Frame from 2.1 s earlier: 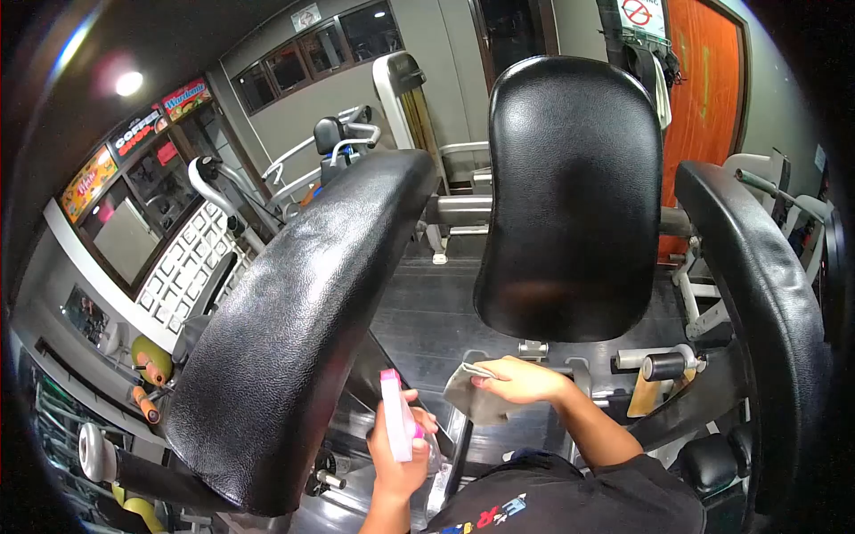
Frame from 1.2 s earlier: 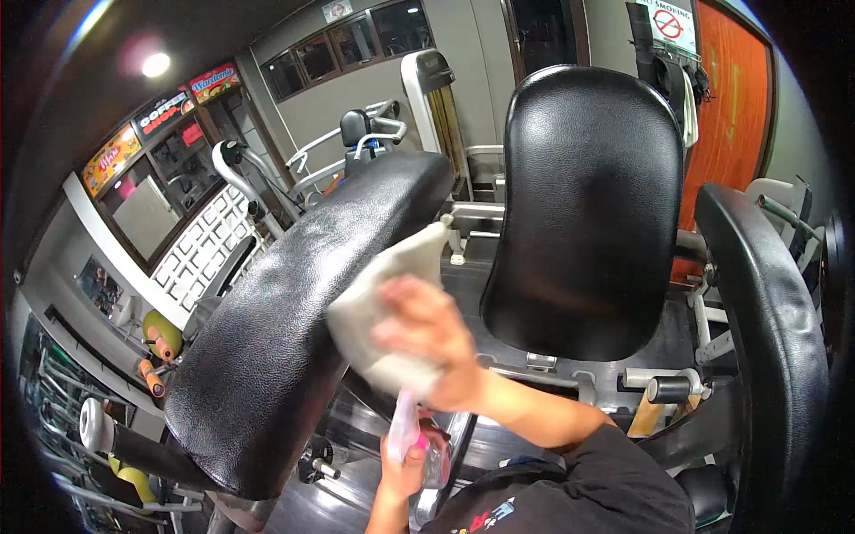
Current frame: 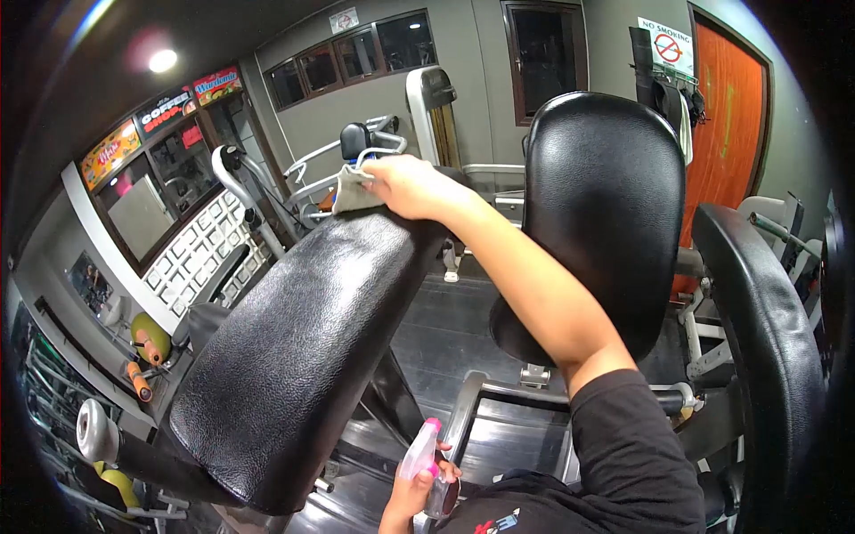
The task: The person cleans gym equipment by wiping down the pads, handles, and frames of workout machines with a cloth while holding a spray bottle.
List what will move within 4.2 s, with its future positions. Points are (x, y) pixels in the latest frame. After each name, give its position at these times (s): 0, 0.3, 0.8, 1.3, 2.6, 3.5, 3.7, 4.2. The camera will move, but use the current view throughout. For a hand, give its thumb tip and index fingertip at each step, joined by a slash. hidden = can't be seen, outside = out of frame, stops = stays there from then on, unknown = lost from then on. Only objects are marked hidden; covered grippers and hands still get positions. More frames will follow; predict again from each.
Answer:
clear spray bottle with pink nozzle: (430, 470) (420, 479) (395, 507) (387, 500) (469, 366) (435, 406) (441, 411) (445, 408)
grey cleaning cloth: (355, 190) (402, 149) (410, 150) (472, 194) (528, 391) (469, 195) (469, 204) (512, 244)
left hand: (426, 475)/(444, 443) (419, 487)/(436, 459) (395, 512)/(413, 485) (386, 512)/(408, 479) (479, 364)/(478, 345) (434, 414)/(453, 381) (440, 421)/(459, 388) (445, 417)/(464, 387)
right hand: (368, 187)/(371, 181) (413, 154)/(412, 145) (415, 153)/(412, 147) (468, 209)/(467, 203) (534, 378)/(521, 376) (475, 206)/(477, 193) (474, 224)/(476, 214) (490, 209)/(491, 203)

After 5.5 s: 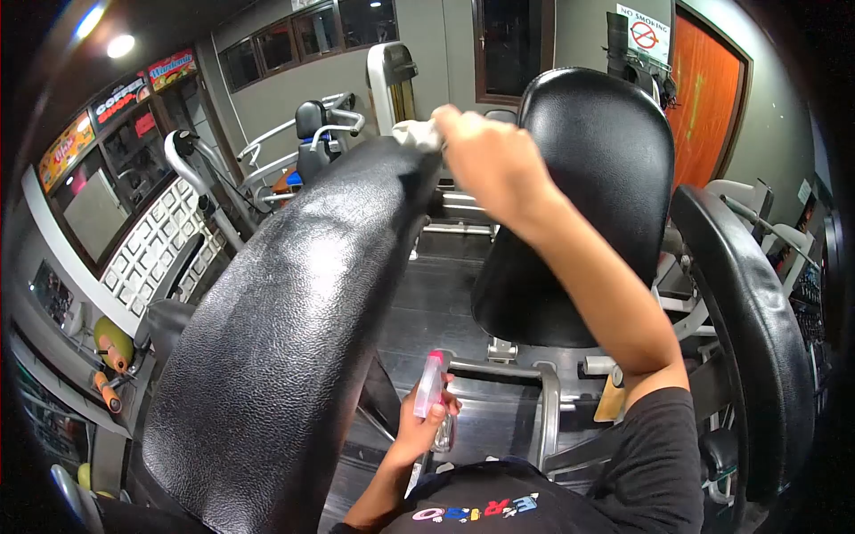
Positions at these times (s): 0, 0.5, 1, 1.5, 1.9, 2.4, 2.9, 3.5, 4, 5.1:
clear spray bottle with pink nozzle: (436, 399) (457, 402) (598, 360) (638, 314) (629, 318) (605, 318) (601, 321) (601, 321) (601, 323) (548, 361)
grey cleaning cloth: (417, 135) (510, 332) (628, 392) (634, 387) (667, 316) (669, 259) (664, 216) (658, 220) (619, 310) (660, 346)
left hand: (441, 406)/(448, 377) (457, 413)/(468, 375) (618, 371)/(602, 349) (661, 315)/(634, 315) (641, 321)/(626, 295) (615, 322)/(605, 301) (608, 328)/(601, 303) (610, 329)/(604, 308) (611, 330)/(604, 316) (554, 365)/(552, 346)
right hand: (454, 140)/(456, 133) (524, 316)/(515, 290) (648, 390)/(641, 387) (648, 384)/(640, 377) (659, 337)/(660, 323) (654, 277)/(670, 254) (654, 223)/(655, 211) (647, 222)/(650, 214) (625, 312)/(616, 305) (680, 346)/(675, 332)

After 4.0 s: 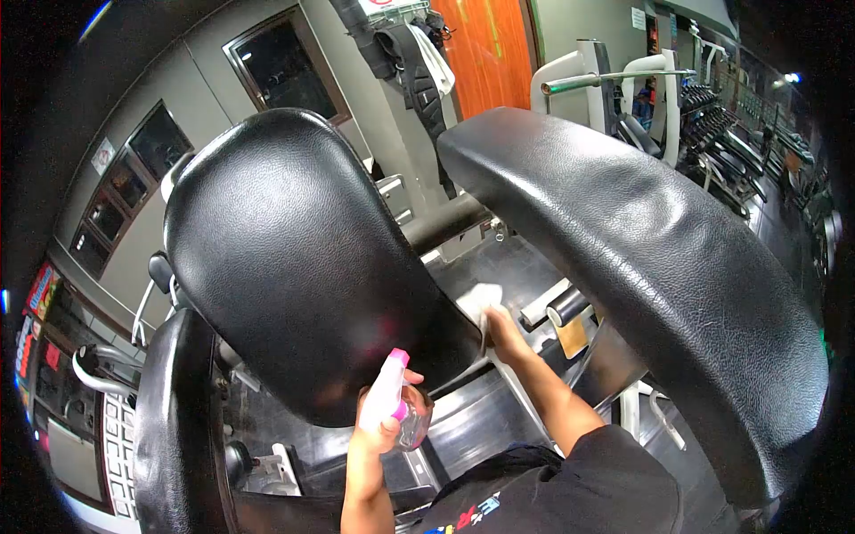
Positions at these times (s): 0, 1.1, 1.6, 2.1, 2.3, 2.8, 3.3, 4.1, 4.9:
clear spray bottle with pink nozzle: (398, 405) (384, 453) (358, 503) outside outside outside hidden hidden hidden
grey cleaning cloth: (478, 303) (527, 339) (420, 435) (388, 497) (423, 524) outside outside hidden hidden
left hand: (393, 426)/(417, 374) (377, 467)/(394, 422) (358, 515)/(356, 480) outside outside unknown
right hand: (486, 301)/(472, 300) (552, 325)/(540, 308) (424, 426)/(415, 425) (390, 491)/(379, 489) (422, 516)/(413, 514) outside outside unknown

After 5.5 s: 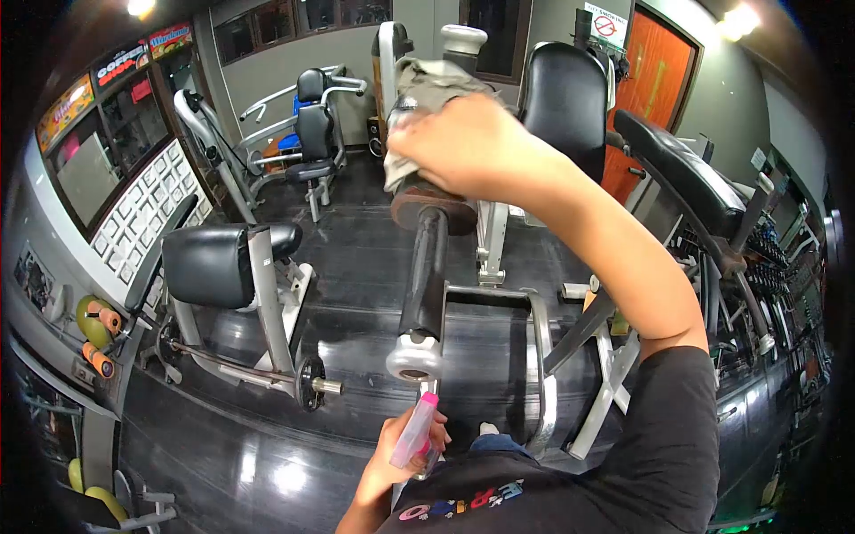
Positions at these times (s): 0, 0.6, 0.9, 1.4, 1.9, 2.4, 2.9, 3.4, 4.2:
clear spray bottle with pink nozzle: (417, 437) (428, 457) (454, 446) (478, 434) (464, 442) (402, 428) (330, 373) (294, 359) (287, 390)
grey cleaning cloth: (427, 107) (506, 241) (545, 197) (476, 284) (505, 291) (489, 220) (547, 249) (593, 246) (391, 174)
left hand: (429, 456)/(440, 424) (433, 478)/(445, 435) (462, 466)/(467, 425) (494, 446)/(484, 417) (477, 454)/(466, 418) (400, 445)/(417, 402) (323, 393)/(365, 350) (270, 381)/(338, 351) (268, 410)/(326, 375)
right hand: (418, 150)/(418, 143) (521, 228)/(503, 216) (573, 165)/(549, 156) (496, 281)/(481, 255) (528, 274)/(510, 270) (505, 212)/(486, 194) (581, 271)/(586, 244) (630, 288)/(646, 246) (375, 226)/(386, 222)

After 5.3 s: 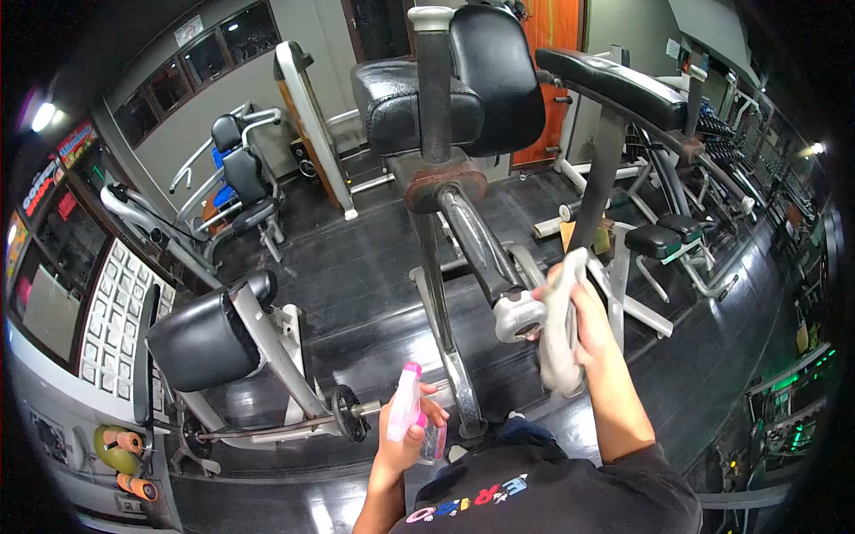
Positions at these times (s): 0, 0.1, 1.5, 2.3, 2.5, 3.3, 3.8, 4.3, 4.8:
clear spray bottle with pink nozzle: (417, 415) (416, 416) (454, 430) (531, 462) (565, 435) (557, 428) (496, 454) (458, 446) (485, 392)
grey cleaning cloth: (561, 324) (553, 300) (510, 290) (587, 375) (647, 319) (637, 246) (459, 185) (436, 305) (569, 285)
left hand: (413, 430)/(430, 388) (420, 435)/(431, 386) (464, 442)/(477, 407) (545, 479)/(525, 432) (585, 446)/(559, 410) (581, 433)/(535, 390) (525, 452)/(490, 416) (482, 446)/(464, 422) (504, 393)/(489, 373)
right hand: (573, 272)/(548, 274) (571, 254)/(546, 257) (461, 342)/(459, 337) (607, 349)/(592, 349) (662, 308)/(652, 301) (653, 243)/(643, 232) (488, 209)/(460, 182) (463, 271)/(454, 272) (588, 253)/(568, 247)

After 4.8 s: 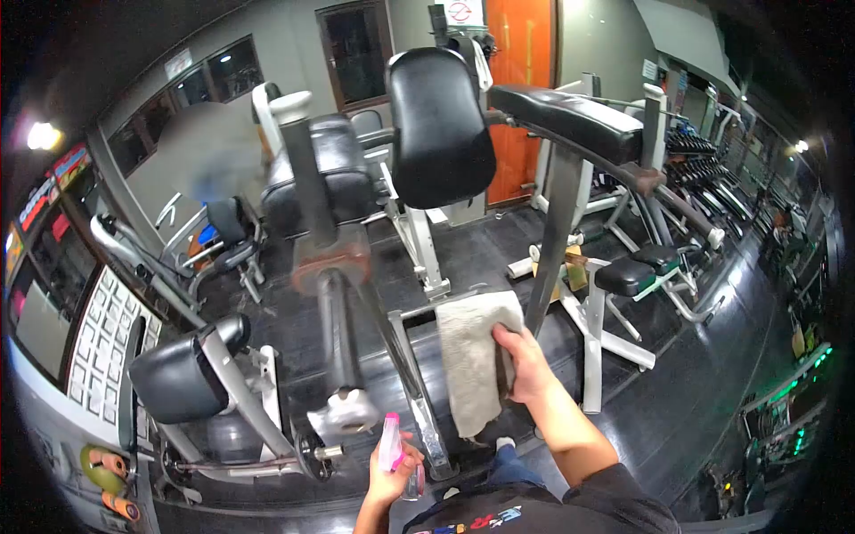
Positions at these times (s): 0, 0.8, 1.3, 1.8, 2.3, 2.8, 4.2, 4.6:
clear spray bottle with pink nozzle: (398, 454) (531, 289) (523, 168) (493, 100) (494, 111) (493, 111) (484, 111) (482, 112)
grey cleaning cloth: (474, 358) (589, 280) (612, 249) (571, 204) (560, 180) (613, 119) (491, 89) (501, 85)
left hand: (414, 457)/(407, 435) (544, 283)/(526, 274) (521, 147)/(528, 157) (498, 70)/(505, 88) (485, 86)/(500, 101) (483, 95)/(503, 103) (476, 102)/(501, 112) (475, 104)/(498, 112)
right hand: (495, 325)/(478, 316) (613, 267)/(586, 269) (633, 239)/(612, 238) (584, 198)/(570, 197) (572, 177)/(566, 177) (622, 106)/(633, 112) (496, 92)/(492, 86) (497, 106)/(498, 106)

